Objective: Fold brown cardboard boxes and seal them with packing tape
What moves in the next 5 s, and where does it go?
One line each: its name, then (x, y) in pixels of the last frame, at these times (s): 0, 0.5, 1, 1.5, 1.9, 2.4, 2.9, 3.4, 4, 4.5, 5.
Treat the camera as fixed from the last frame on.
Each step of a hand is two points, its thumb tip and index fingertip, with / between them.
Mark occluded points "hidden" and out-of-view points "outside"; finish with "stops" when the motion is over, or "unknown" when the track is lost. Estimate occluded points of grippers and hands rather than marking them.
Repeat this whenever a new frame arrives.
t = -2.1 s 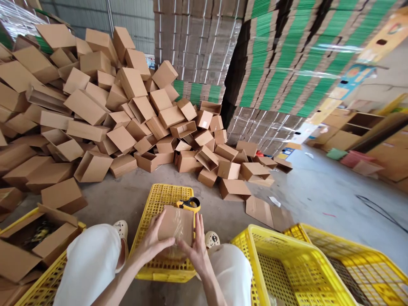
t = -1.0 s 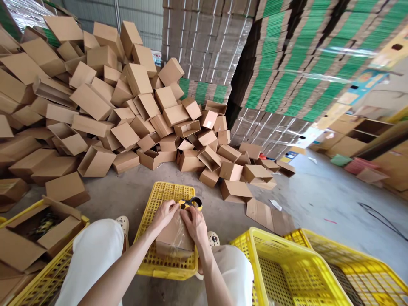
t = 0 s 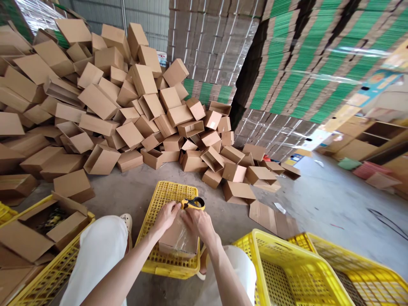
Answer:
right hand: (183, 214)/(186, 215) (183, 218)/(186, 218) (184, 205)/(185, 215) (172, 233)/(174, 215) (178, 230)/(176, 215) (190, 206)/(189, 213) (167, 247)/(176, 225) (175, 247)/(179, 230) (172, 244)/(175, 227) (178, 234)/(176, 220) (181, 218)/(176, 219)

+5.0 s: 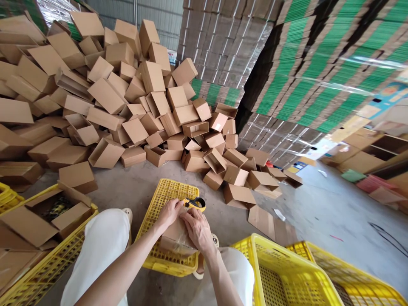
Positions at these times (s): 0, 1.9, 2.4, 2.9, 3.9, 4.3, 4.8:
taped brown cardboard box: (179, 233) (178, 250) (170, 229) stops
left hand: (181, 201)/(180, 209) (171, 216)/(174, 214) (159, 251)/(162, 234) (165, 235)/(171, 221) (165, 227)/(171, 216) (157, 261)/(168, 243) (161, 275)/(170, 253)
right hand: (185, 217)/(180, 217) (193, 251)/(199, 229) (165, 266)/(167, 245) (174, 236)/(175, 224) (178, 225)/(179, 215) (178, 224)/(179, 214) (183, 224)/(183, 218)

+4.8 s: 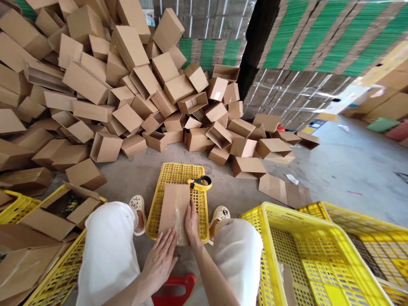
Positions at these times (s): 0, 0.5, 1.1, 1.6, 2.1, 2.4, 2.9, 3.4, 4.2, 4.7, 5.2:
left hand: (173, 253)/(179, 233) (180, 210)/(183, 200) (184, 196)/(183, 187) (182, 235)/(184, 217) (182, 264)/(184, 242) (179, 239)/(182, 222) (181, 200)/(180, 189) (179, 213)/(180, 200) (172, 237)/(173, 219) (174, 200)/(176, 191) (169, 232)/(175, 216)

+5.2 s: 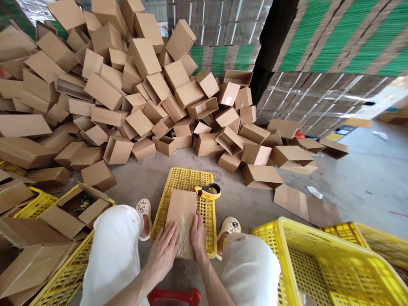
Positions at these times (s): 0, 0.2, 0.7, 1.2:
left hand: (173, 243)/(180, 226) (167, 263)/(176, 246) (175, 215)/(175, 213) (177, 205)/(174, 206)

